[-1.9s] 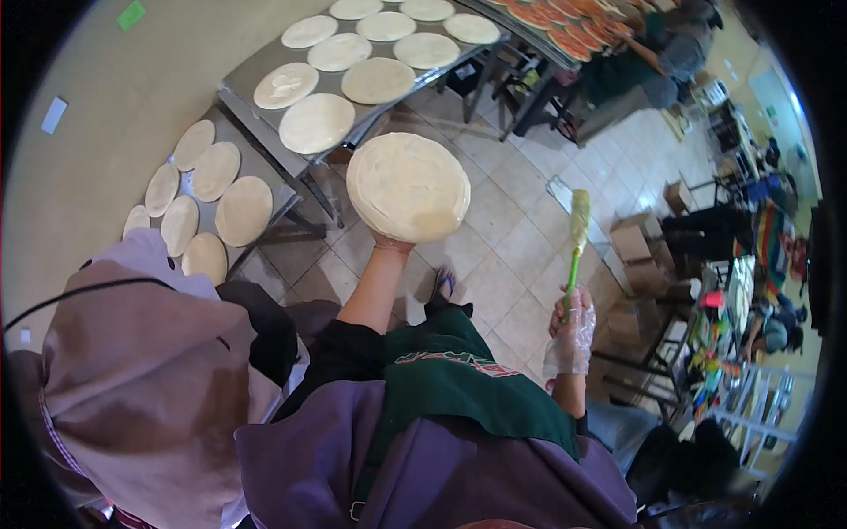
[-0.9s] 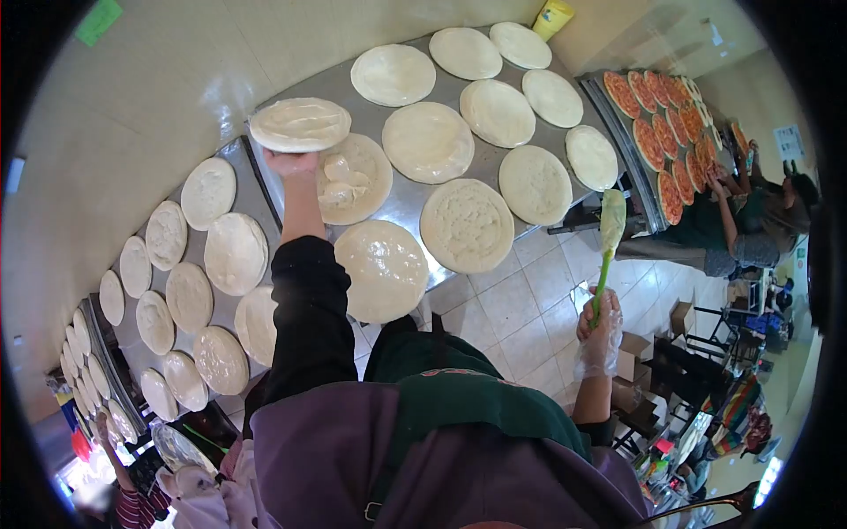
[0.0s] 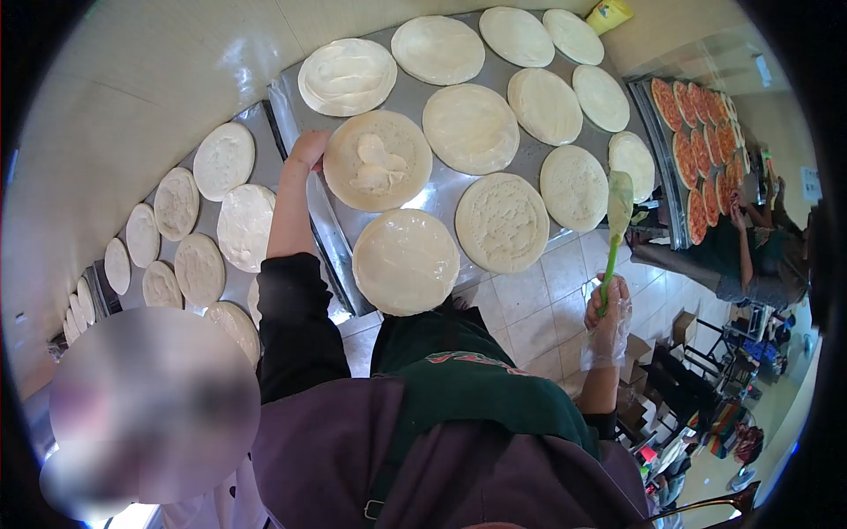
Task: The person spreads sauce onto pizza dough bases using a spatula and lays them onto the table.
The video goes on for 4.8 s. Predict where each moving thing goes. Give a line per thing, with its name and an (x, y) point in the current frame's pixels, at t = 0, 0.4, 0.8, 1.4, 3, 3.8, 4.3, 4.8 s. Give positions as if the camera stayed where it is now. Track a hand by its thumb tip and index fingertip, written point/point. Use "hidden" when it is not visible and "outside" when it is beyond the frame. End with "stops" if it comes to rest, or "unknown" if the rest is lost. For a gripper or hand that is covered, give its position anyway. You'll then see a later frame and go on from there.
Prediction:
green spatula: (614, 238) (609, 249) (562, 296) (414, 506) outside (203, 469) (209, 437) (208, 442)
round pizza base with white sauce: (377, 160) (372, 154) (334, 262) (370, 512) hidden hidden hidden hidden
left hand: (331, 134)/(329, 143) (334, 142)/(347, 139) (271, 308)/(283, 263) outside/(350, 518) unknown
right hand: (617, 278)/(600, 277) (611, 289)/(594, 288) (576, 337)/(562, 330) (460, 494)/(445, 502) outside (210, 472)/(212, 468) (211, 439)/(215, 435) (211, 443)/(213, 440)

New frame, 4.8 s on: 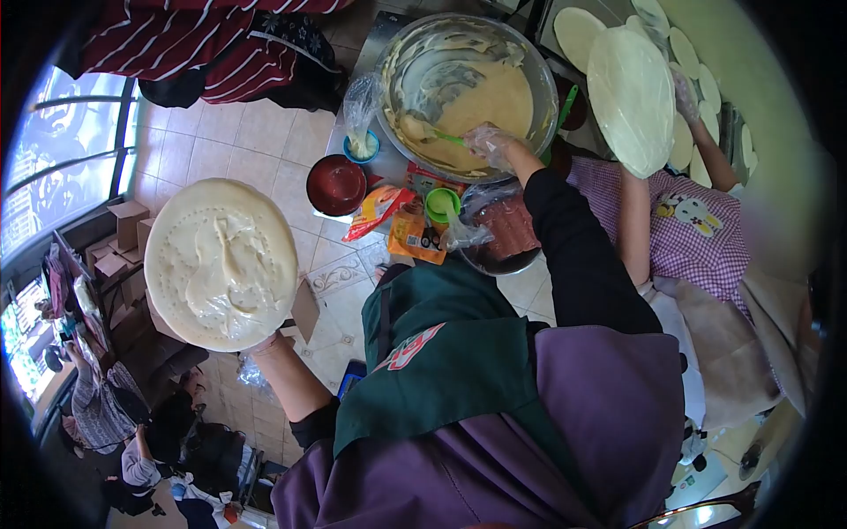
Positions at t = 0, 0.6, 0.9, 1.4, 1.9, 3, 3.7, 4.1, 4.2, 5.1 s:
green spatula: (439, 135) (443, 112) (472, 115) (493, 155) (441, 228) (414, 251) (405, 277) (410, 243) (392, 260) (395, 263)
round pizza base with white sauce: hidden hidden (295, 166) (376, 139) (428, 125) (428, 156) (421, 161) (432, 154) (430, 162) (422, 144)
right hand: (462, 139)/(458, 140) (474, 134)/(468, 130) (509, 154)/(500, 145) (518, 217)/(518, 194) (488, 302)/(495, 274) (470, 320)/(462, 301) (470, 338)/(463, 327) (473, 318)/(463, 295) (469, 323)/(457, 303) (483, 330)/(469, 308)

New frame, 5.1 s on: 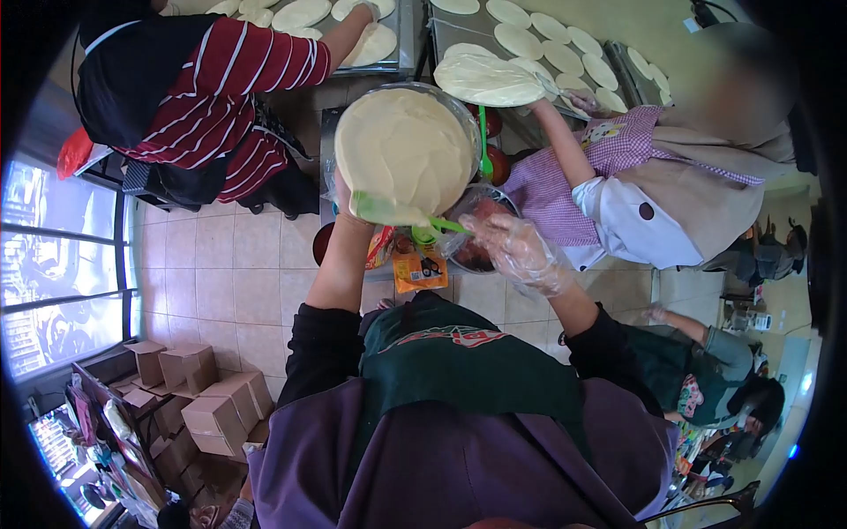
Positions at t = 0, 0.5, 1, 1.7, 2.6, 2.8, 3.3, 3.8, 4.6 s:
green spatula: (413, 217) (429, 216) (471, 223) (457, 238) (501, 170) (490, 170) (430, 198) (447, 201) (429, 234)
round pizza base with white sauce: (402, 156) (390, 178) (396, 193) (404, 151) (416, 159) (428, 171) (436, 186) (439, 183) (436, 180)
left hand: (349, 147)/(377, 126) (340, 179)/(364, 154) (350, 193)/(378, 170) (369, 161)/(396, 139) (372, 166)/(396, 142) (385, 169)/(411, 150) (393, 178)/(414, 159) (396, 174)/(419, 155) (396, 175)/(422, 154)
right hand: (486, 242)/(466, 221) (476, 256)/(467, 240) (503, 268)/(500, 254) (502, 276)/(496, 264) (522, 226)/(516, 208) (509, 216)/(505, 198) (478, 242)/(463, 221) (484, 249)/(476, 226) (483, 273)/(471, 253)

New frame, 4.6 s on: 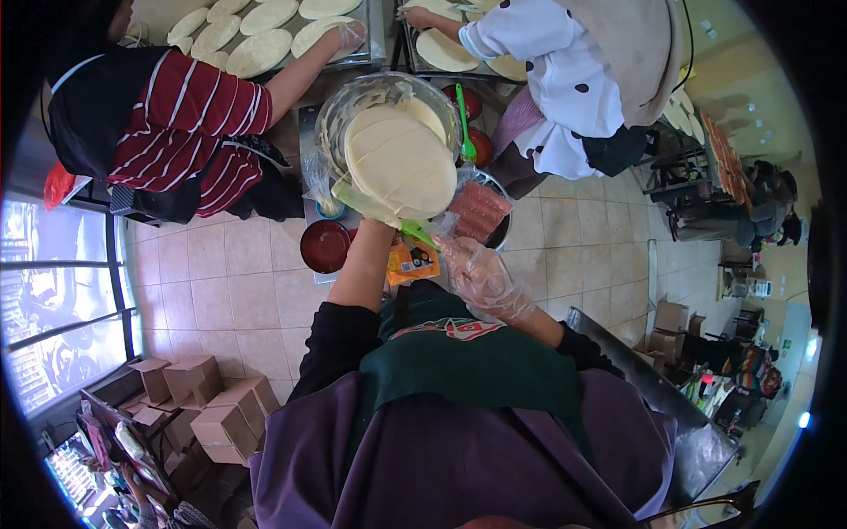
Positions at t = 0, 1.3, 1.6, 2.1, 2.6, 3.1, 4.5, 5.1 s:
green spatula: (392, 220) (595, 264) (625, 294) (684, 302) (716, 283) (721, 252) (712, 157) (712, 124)
round pizza base with white sauce: (400, 163) (556, 237) (623, 251) (686, 264) (716, 227) (722, 206) (709, 112) (690, 95)
left hand: (358, 162)/(383, 138) (531, 205)/(560, 205) (612, 220)/(632, 227) (686, 238)/(693, 241) (713, 206)/(722, 215) (718, 188)/(724, 193) (701, 100)/(710, 102) (688, 85)/(688, 86)
right hand: (455, 256)/(439, 235) (599, 316)/(601, 299) (629, 340)/(637, 321) (678, 340)/(685, 327) (709, 305)/(710, 298) (718, 274)/(718, 269) (717, 177)/(713, 173) (717, 140)/(713, 137)

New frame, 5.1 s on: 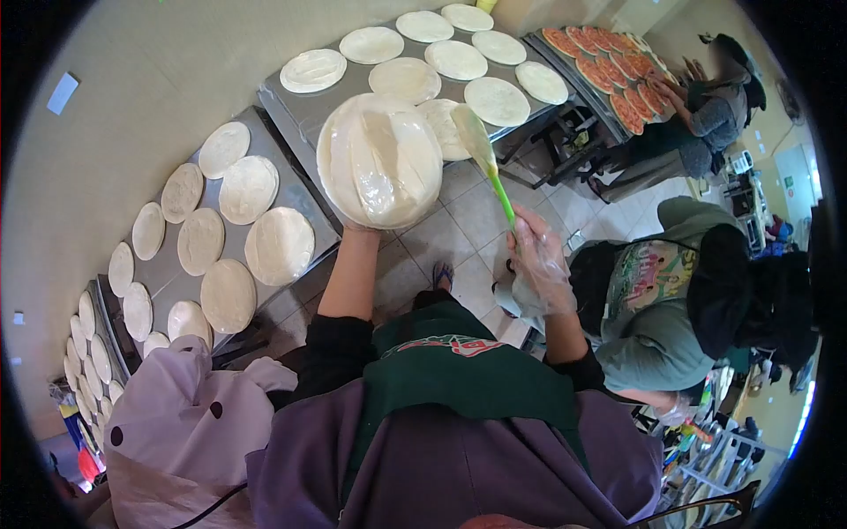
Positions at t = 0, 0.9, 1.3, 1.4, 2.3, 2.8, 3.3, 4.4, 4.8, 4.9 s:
green spatula: (492, 172) (461, 72) (466, 82) (466, 65) (452, 114) (448, 120) (426, 79) (409, 105) (476, 44) (488, 39)
round pizza base with white sauce: (379, 161) (444, 112) (452, 106) (455, 104) (434, 101) (426, 100) (419, 101) (415, 106) (381, 107) (377, 110)
left hand: (345, 157)/(372, 131) (421, 95)/(432, 89) (424, 90)/(441, 85) (426, 85)/(442, 80) (412, 86)/(419, 78) (397, 85)/(413, 74) (388, 95)/(404, 80) (382, 101)/(398, 85) (370, 103)/(363, 91) (363, 104)/(360, 91)
right hand: (518, 224)/(509, 209) (511, 95)/(495, 83) (513, 91)/(498, 77) (512, 82)/(496, 68) (504, 111)/(486, 102) (501, 111)/(484, 105) (476, 90)/(465, 83) (464, 102)/(451, 98) (518, 64)/(512, 64) (528, 59)/(522, 58)

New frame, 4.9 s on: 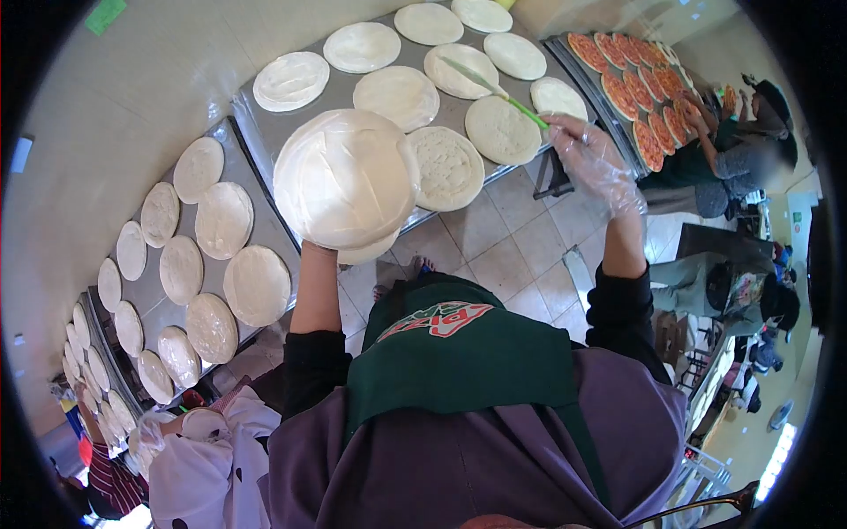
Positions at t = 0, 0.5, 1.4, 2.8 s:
green spatula: (500, 93) (443, 138) (501, 135) (532, 201)
round pizza base with white sauce: (345, 179) (351, 196) (376, 168) (449, 152)
left hand: (327, 176)/(326, 148) (309, 187)/(322, 158) (339, 158)/(356, 129) (404, 153)/(418, 123)
right hand: (552, 135)/(544, 126) (508, 153)/(500, 144) (562, 174)/(552, 158) (576, 205)/(570, 197)

